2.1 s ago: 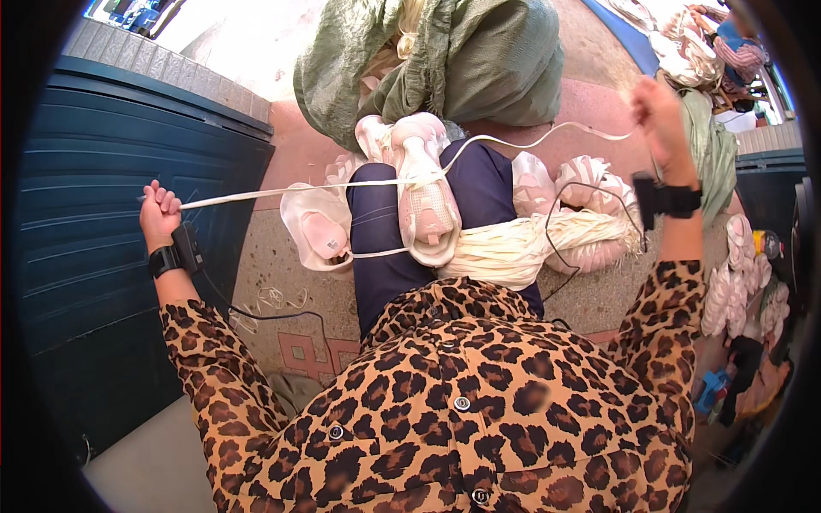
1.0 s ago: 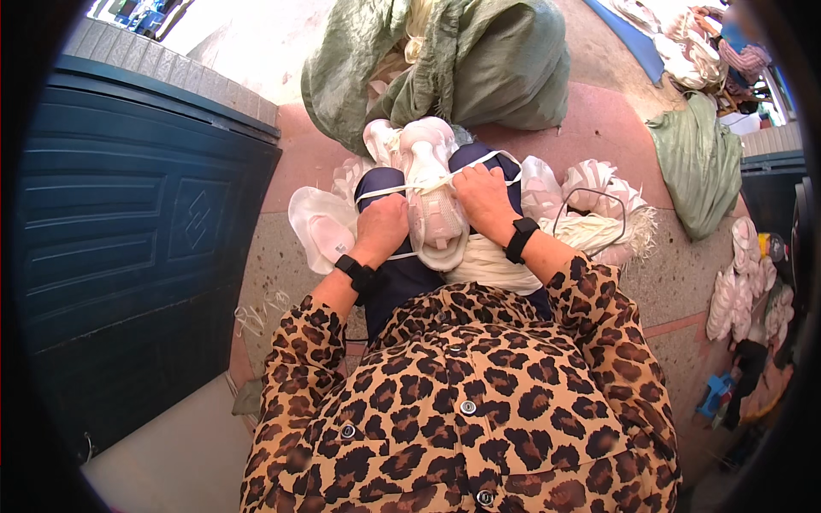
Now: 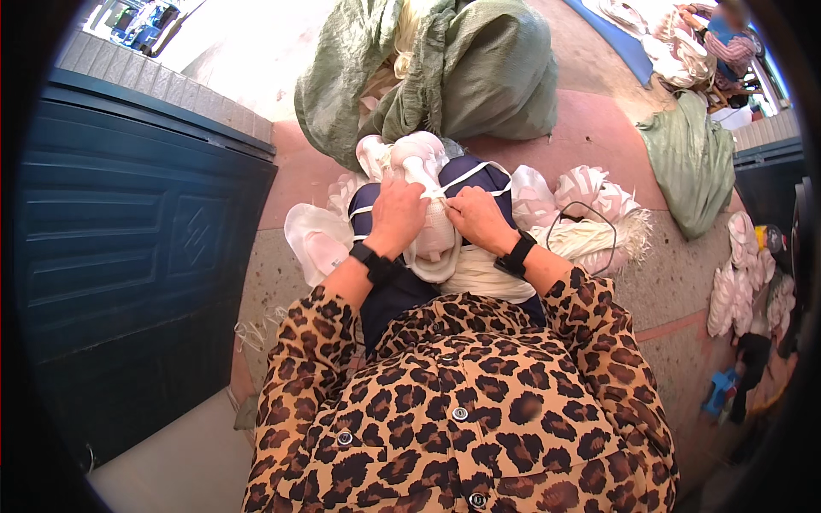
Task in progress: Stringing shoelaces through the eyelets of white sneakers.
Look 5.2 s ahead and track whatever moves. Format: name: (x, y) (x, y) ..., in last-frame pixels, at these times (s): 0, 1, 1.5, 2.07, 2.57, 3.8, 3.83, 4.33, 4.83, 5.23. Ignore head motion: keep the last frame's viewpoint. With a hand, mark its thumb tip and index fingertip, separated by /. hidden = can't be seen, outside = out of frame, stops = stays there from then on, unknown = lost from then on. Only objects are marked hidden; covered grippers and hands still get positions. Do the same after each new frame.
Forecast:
flat white shoelace: (432, 194) (424, 200) (419, 204) (415, 208) (439, 210) (421, 209) (422, 209) (430, 210) (427, 206) (421, 211)
left hand: (423, 200)/(417, 199) (432, 173)/(434, 159) (392, 202)/(391, 183) (388, 201)/(388, 190) (411, 207)/(415, 206) (373, 203)/(378, 205) (391, 207)/(393, 209) (421, 235)/(420, 235) (428, 221)/(424, 224) (413, 218)/(414, 229)

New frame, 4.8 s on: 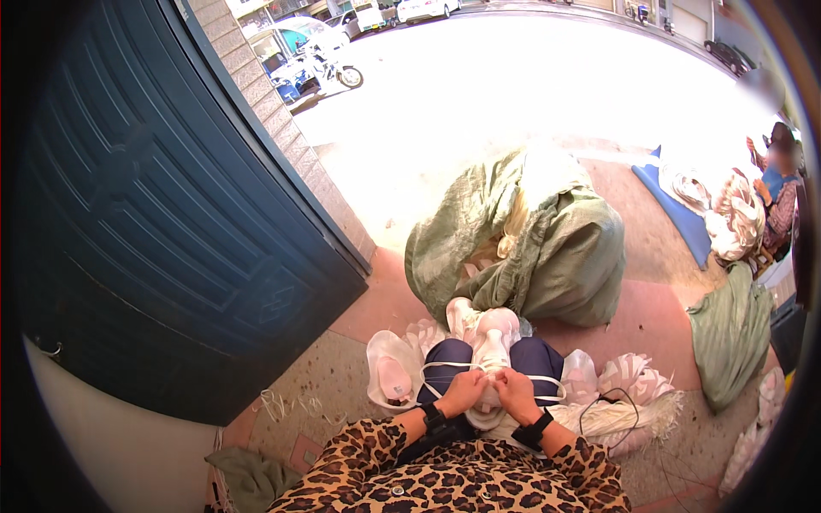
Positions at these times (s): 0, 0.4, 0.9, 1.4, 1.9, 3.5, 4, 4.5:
right hand: (495, 382)/(499, 377) (487, 384)/(489, 379) (502, 375)/(500, 376) (501, 379)/(500, 374) (514, 394)/(517, 395) (500, 381)/(498, 374) (522, 316)/(515, 320) (523, 242)/(502, 245)

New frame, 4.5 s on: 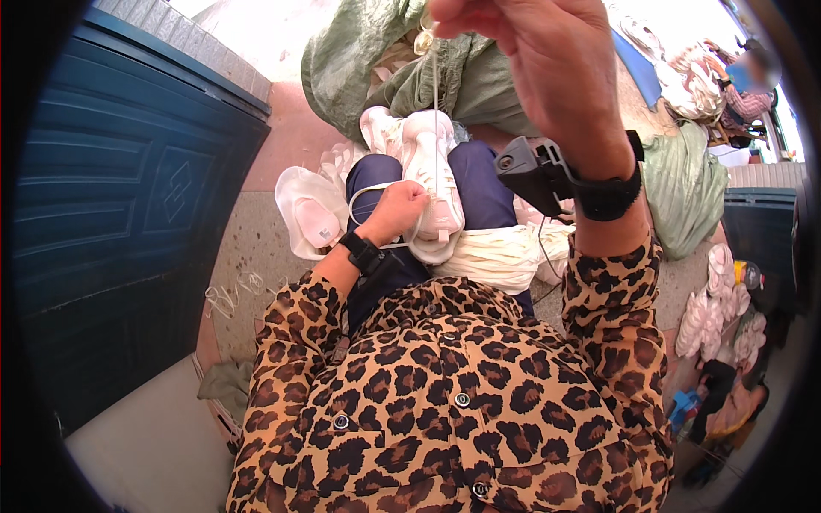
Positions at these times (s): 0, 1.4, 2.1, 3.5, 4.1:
left hand: (426, 197)/(425, 204) (433, 192)/(429, 197) (427, 197)/(425, 208) (436, 193)/(431, 207) (364, 155)/(369, 163)
right hand: outside (456, 196)/(449, 172) (453, 187)/(446, 178) (485, 203)/(476, 196) (629, 202)/(626, 203)

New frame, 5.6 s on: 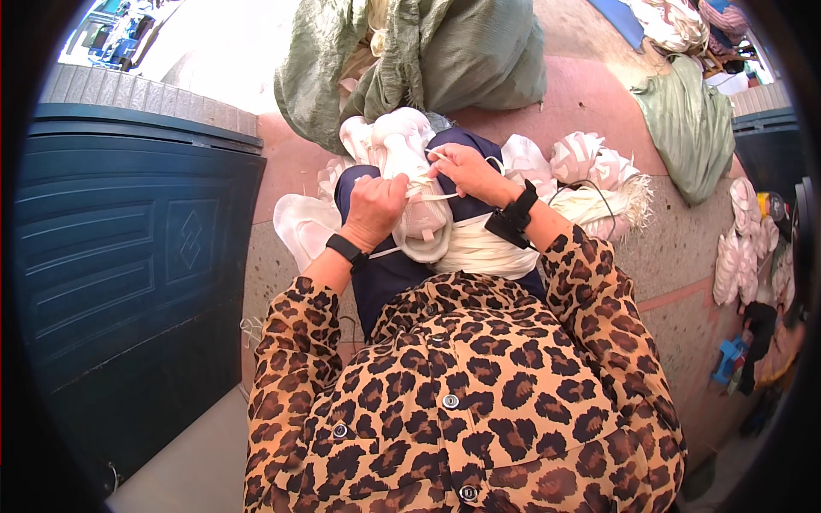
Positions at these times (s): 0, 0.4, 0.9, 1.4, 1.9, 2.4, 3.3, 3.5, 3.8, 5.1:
flat white shoelace: (423, 186) (416, 186) (412, 184) (389, 205) (414, 201) (414, 200) (414, 194) (413, 194) (414, 198) (423, 166)
left hand: (405, 190)/(403, 184) (408, 200)/(409, 190) (394, 183)/(391, 182) (152, 219)/(165, 222) (384, 219)/(391, 216) (388, 209)/(385, 207) (392, 210)/(390, 211) (396, 211)/(391, 214) (402, 222)/(392, 208) (421, 156)/(418, 139)
right hand: (440, 164)/(432, 157) (417, 186)/(408, 179) (425, 183)/(414, 173) (428, 184)/(423, 168) (452, 209)/(452, 207) (451, 190)/(455, 192) (445, 194)/(448, 189) (443, 194)/(451, 190) (446, 201)/(454, 194) (442, 201)/(444, 201)

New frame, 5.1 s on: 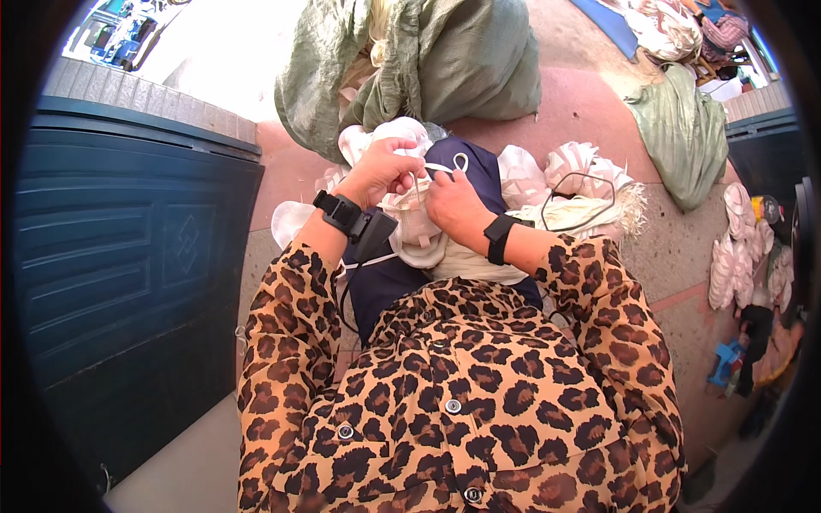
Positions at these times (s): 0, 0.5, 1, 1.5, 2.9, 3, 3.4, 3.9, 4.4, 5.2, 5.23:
flat white shoelace: (422, 174) (437, 186) (409, 207) (396, 205) (410, 200) (410, 207) (412, 208) (409, 208) stops
left hand: (421, 164)/(417, 147) (437, 159)/(429, 148) (380, 206)/(387, 200) (383, 223)/(381, 224) (249, 154)/(263, 153) (282, 168)/(292, 171) (383, 226)/(385, 230) (385, 227)/(381, 229) (398, 235)/(393, 229) (403, 229)/(402, 224) (404, 229)/(402, 224)
right hand: (440, 209)/(443, 209) (468, 132)/(470, 129) (457, 147)/(451, 150) (407, 217)/(408, 219) (483, 163)/(479, 163) (463, 202)/(466, 205) (454, 204)/(456, 206) (449, 204)/(448, 201) (441, 215)/(446, 209) (427, 198)/(428, 198) (425, 196)/(427, 196)

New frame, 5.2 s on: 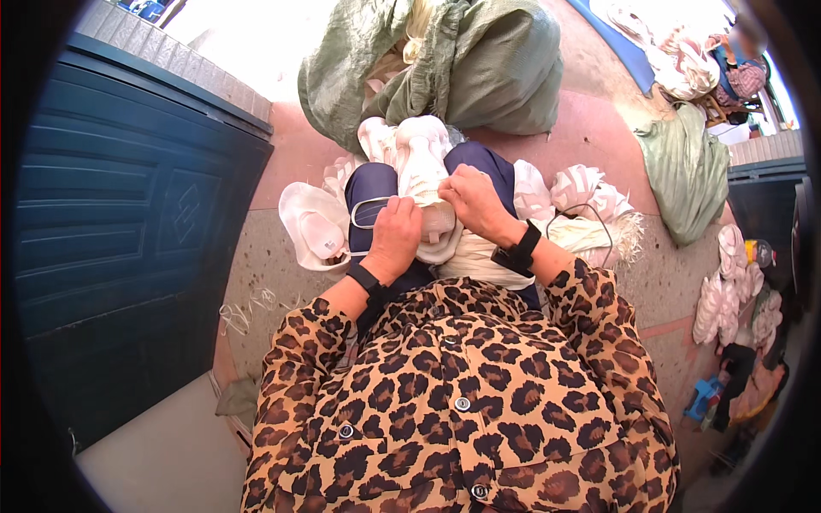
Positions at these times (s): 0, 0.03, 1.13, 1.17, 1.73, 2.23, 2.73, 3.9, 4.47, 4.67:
white and pink sneaker upper: (314, 226) (314, 226) (314, 226) (314, 226) (316, 224) (311, 234) (273, 209) (422, 225) (426, 211) (425, 206)
long white bundling cord: (381, 253) (381, 253) (381, 253) (381, 253) (381, 253) (376, 252) (362, 249) (482, 191) (507, 224) (511, 221)
left hand: (418, 224)/(417, 219) (419, 224)/(418, 219) (355, 155)/(349, 148) (337, 161)/(328, 153) (294, 220)/(289, 225) (283, 235)/(279, 239) (239, 193)/(239, 194) (388, 266)/(383, 226) (410, 264)/(417, 250) (412, 276)/(421, 258)
right hand: (446, 196)/(447, 197) (445, 194)/(446, 194) (463, 151)/(464, 151) (477, 158)/(479, 157) (486, 236)/(489, 232) (516, 187)/(512, 182) (547, 145)/(530, 132) (462, 187)/(455, 194) (472, 218)/(458, 229) (459, 208)/(439, 213)

